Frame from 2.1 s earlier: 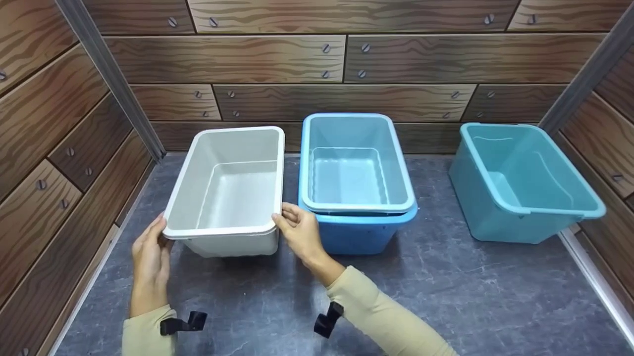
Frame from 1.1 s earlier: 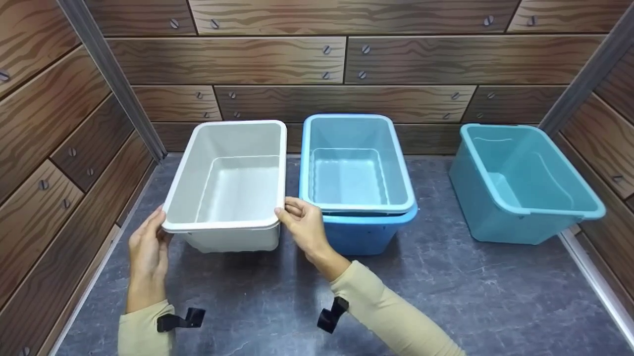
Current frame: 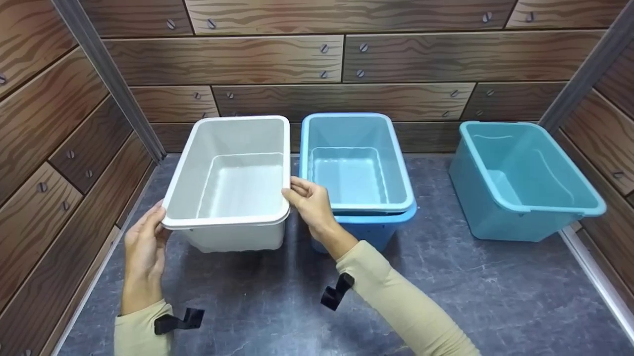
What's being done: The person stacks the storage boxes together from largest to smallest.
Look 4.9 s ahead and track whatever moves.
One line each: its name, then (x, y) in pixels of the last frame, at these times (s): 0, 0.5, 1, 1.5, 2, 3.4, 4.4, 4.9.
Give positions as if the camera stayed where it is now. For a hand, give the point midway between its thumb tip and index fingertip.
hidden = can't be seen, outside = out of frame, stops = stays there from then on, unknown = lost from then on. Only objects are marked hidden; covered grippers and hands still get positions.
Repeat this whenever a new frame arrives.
white plastic storage box: (232, 183) (230, 185) (231, 184) (230, 181) (231, 179) (234, 168) (244, 157) (247, 156)
left hand: (180, 209) (183, 210) (182, 208) (178, 204) (178, 199) (177, 187) (187, 170) (189, 168)
right hand: (297, 189) (296, 190) (296, 187) (297, 185) (300, 182) (307, 168) (317, 156) (320, 154)

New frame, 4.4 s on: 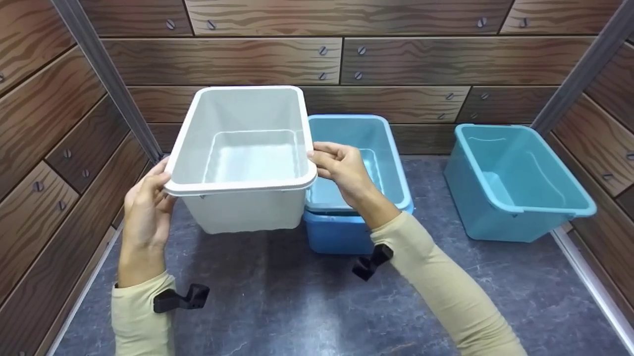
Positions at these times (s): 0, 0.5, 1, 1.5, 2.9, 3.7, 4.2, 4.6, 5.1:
white plastic storage box: (245, 157) (247, 156) (245, 154) (249, 153) (262, 144) (271, 141) (278, 141) (285, 139) (290, 138)
left hand: (187, 170) (189, 167) (187, 168) (191, 165) (204, 154) (211, 151) (219, 151) (225, 149) (231, 148)
right hand: (317, 156) (320, 155) (318, 151) (321, 150) (335, 144) (345, 141) (351, 140) (357, 139) (363, 139)

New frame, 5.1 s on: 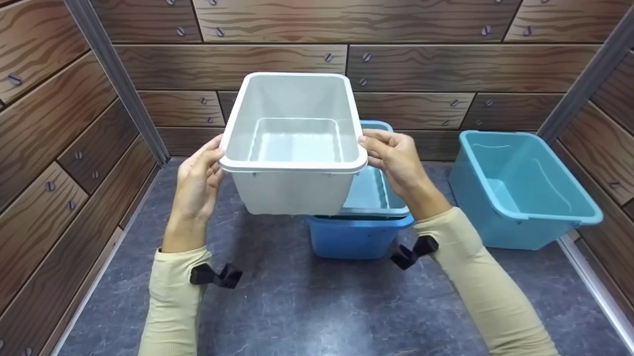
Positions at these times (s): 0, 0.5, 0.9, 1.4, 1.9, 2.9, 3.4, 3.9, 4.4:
white plastic storage box: (294, 141) (301, 140) (309, 139) (319, 137) (328, 137) (340, 139) (349, 138) (357, 138) (361, 138)
left hand: (237, 150) (244, 149) (251, 146) (261, 145) (271, 145) (285, 144) (295, 144) (302, 144) (308, 144)
right hand: (367, 143) (373, 143) (381, 141) (389, 139) (397, 139) (410, 139) (418, 139) (425, 138) (430, 139)

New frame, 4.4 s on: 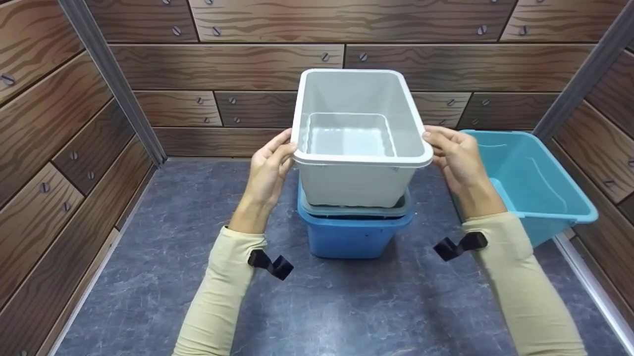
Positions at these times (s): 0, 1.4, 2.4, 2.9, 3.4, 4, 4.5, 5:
white plastic storage box: (359, 137) (359, 143) (359, 146) (358, 147) (357, 149) stops
left hand: (305, 144) (311, 152) (312, 160) (310, 162) (312, 165) (313, 169) stops
right hand: (427, 138) (425, 146) (422, 153) (419, 155) (419, 158) (417, 163) stops

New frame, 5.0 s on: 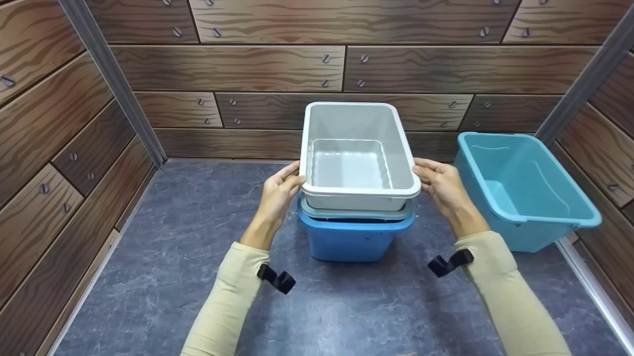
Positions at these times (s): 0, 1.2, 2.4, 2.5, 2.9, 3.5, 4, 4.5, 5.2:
left hand: (312, 175) (313, 179) (314, 182) (314, 183) (314, 186) (313, 187) (313, 188) (309, 190) (298, 194)
right hand: (418, 169) (416, 173) (414, 176) (414, 176) (413, 178) (414, 182) (415, 183) (418, 186) (440, 196)

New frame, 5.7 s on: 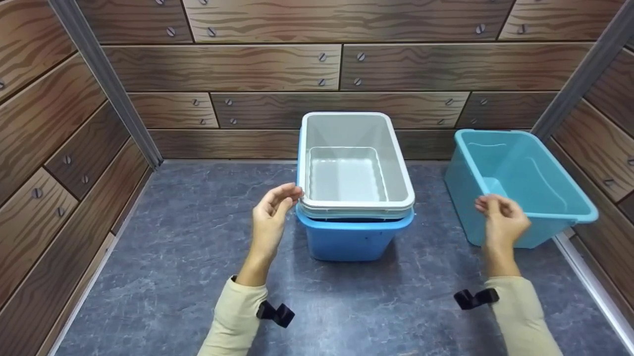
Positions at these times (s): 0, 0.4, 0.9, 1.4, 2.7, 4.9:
teal plastic storage box: (515, 187) (515, 187) (515, 187) (515, 187) (511, 188) (498, 191)
left hand: (303, 196) (314, 204) (339, 217) (374, 240) (390, 269) (403, 267)
right hand: (492, 199) (535, 213) (554, 227) (562, 225) (548, 219) (551, 226)

